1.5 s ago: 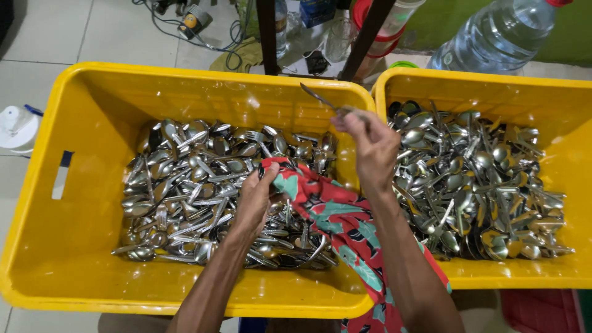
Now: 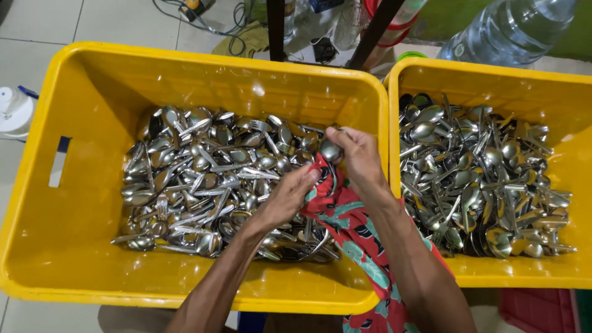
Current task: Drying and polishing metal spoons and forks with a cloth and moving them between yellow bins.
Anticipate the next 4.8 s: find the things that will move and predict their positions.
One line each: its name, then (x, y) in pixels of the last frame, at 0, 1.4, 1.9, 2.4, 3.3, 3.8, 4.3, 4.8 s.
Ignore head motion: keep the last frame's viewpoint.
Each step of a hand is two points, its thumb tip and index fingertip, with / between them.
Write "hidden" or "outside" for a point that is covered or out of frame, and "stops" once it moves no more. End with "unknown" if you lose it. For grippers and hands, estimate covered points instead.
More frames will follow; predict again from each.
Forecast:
red floral cloth: (352, 227) (346, 220) (355, 231) (350, 225) (349, 233) (355, 243) (379, 231) (376, 231)
metal spoon: (331, 159) (300, 125) (283, 135) (292, 148) (302, 146) (275, 155) hidden hidden
left hand: (311, 178)/(320, 174) (295, 159)/(311, 162) (274, 159)/(291, 162) (280, 168)/(287, 181) (288, 171)/(300, 186) (274, 132)/(294, 134) (243, 128)/(262, 139) (258, 138)/(273, 135)
right hand: (330, 129)/(331, 145) (328, 121)/(304, 127) (325, 135)/(319, 124) (335, 121)/(340, 102) (283, 147)/(289, 156) (273, 169)/(279, 187) (269, 172)/(271, 161) (274, 172)/(272, 168)

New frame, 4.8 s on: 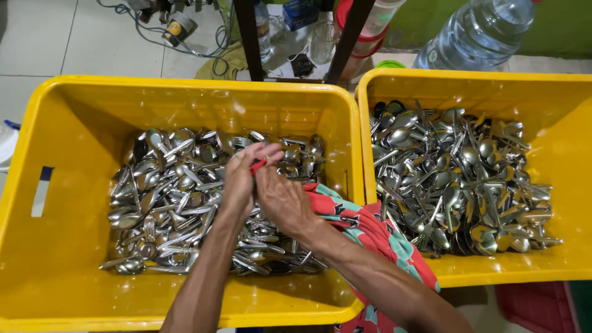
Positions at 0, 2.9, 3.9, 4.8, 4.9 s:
red floral cloth: (366, 233) (379, 213) (365, 236) stops
left hand: (246, 148)/(261, 143) (406, 314)/(410, 315) (265, 168)/(276, 181) stops
right hand: (263, 180)/(262, 176) (298, 165)/(298, 165) (290, 142)/(290, 139) (290, 136)/(293, 139) (301, 131)/(301, 132)

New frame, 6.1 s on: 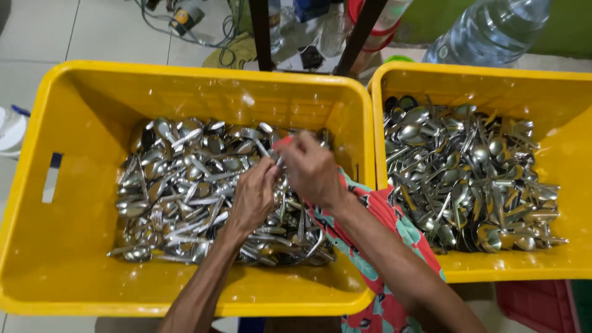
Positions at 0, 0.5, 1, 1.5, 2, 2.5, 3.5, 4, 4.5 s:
red floral cloth: (370, 231) (346, 225) (344, 227) (362, 231) (374, 225) (375, 222) stops
metal spoon: (279, 161) (285, 138) (292, 143) (255, 138) (271, 150) (257, 158) (259, 149) (238, 155) hidden
left hand: (275, 168)/(281, 176) (261, 151)/(253, 147) (285, 161)/(293, 172) (261, 150)/(258, 147) (267, 169)/(268, 162) (251, 155)/(262, 137) (241, 144)/(264, 144) (223, 142)/(242, 131) (251, 154)/(276, 174)
right hand: (281, 147)/(283, 152) (317, 119)/(313, 117) (304, 125)/(304, 122) (294, 144)/(290, 134) (268, 158)/(261, 154) (281, 154)/(276, 147) (263, 159)/(261, 158) (255, 185)/(251, 188) (265, 155)/(266, 157)

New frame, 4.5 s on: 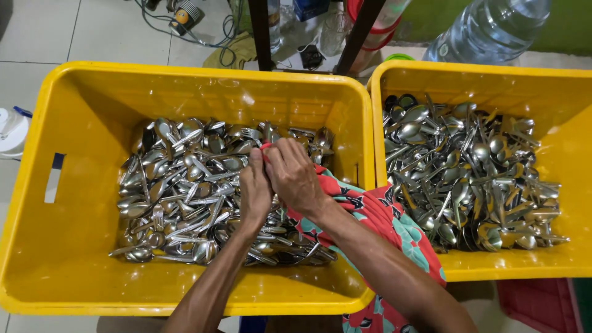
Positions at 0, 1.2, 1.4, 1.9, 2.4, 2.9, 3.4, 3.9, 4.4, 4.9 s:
red floral cloth: (381, 220) (372, 229) (381, 224) (379, 221) (380, 223) (382, 223) (381, 223) (376, 222) (341, 225) (329, 223)
metal spoon: hidden (281, 159) (276, 169) (265, 160) (234, 166) (272, 150) (260, 148) (273, 134) hidden hidden
left hand: (253, 154)/(278, 174) (269, 161)/(286, 163) (278, 177)/(291, 178) (260, 152)/(274, 140) (220, 151)/(225, 139) (264, 151)/(274, 138) (252, 150)/(263, 135) (251, 116)/(276, 105) (271, 164)/(277, 160) (250, 157)/(258, 163)
right hand: (267, 155)/(268, 157) (293, 133)/(289, 126) (273, 152)/(269, 148) (271, 146)/(266, 135) (264, 172)/(257, 166) (267, 166)/(266, 164) (260, 168)/(257, 166) (273, 202)/(273, 194) (280, 153)/(272, 145) (291, 145)/(287, 149)

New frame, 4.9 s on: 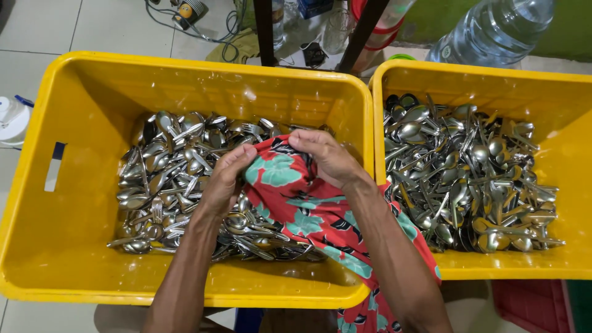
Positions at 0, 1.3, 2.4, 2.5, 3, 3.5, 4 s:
red floral cloth: (328, 220) (339, 207) (359, 233) (363, 230) (373, 224) (364, 227) (354, 230)
metal spoon: hidden (215, 140) (269, 142) (274, 147) (276, 150) (279, 148) (275, 144)
left hand: (251, 152)/(259, 159) (231, 160)/(232, 158) (253, 165)/(260, 172) (260, 168)/(267, 176) (264, 167)/(271, 178) (261, 165)/(271, 177) (260, 165)/(270, 176)
right hand: (293, 141)/(289, 146) (320, 107)/(326, 122) (302, 131)/(305, 123) (297, 133)/(296, 127) (282, 144)/(284, 145) (302, 121)/(306, 119) (300, 123)/(296, 109)

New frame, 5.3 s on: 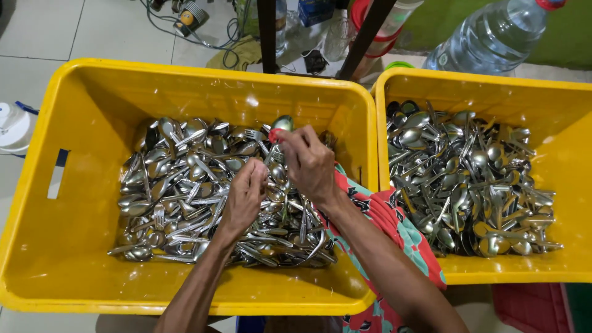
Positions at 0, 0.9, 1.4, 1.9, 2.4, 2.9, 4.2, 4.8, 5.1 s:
red floral cloth: (379, 227) (346, 220) (359, 230) (381, 227) (378, 227) (376, 227) (375, 229) (355, 225) (353, 222)
metal spoon: (275, 141) (301, 141) (305, 140) (263, 140) (270, 141) (278, 140) (282, 147) (279, 144) hidden
left hand: (259, 169)/(269, 180) (291, 175)/(278, 174) (324, 180)/(315, 190) (248, 148)/(262, 141) (239, 144)/(267, 148) (248, 145)/(275, 158) (263, 170)/(259, 128) (264, 167)/(260, 145) (257, 172)/(254, 172)
right hand: (284, 141)/(277, 133) (301, 124)/(308, 131) (305, 130)/(312, 133) (271, 181)/(264, 171) (291, 146)/(282, 131) (280, 147)/(268, 141) (284, 152)/(278, 150) (322, 118)/(321, 116) (317, 131)/(315, 129)

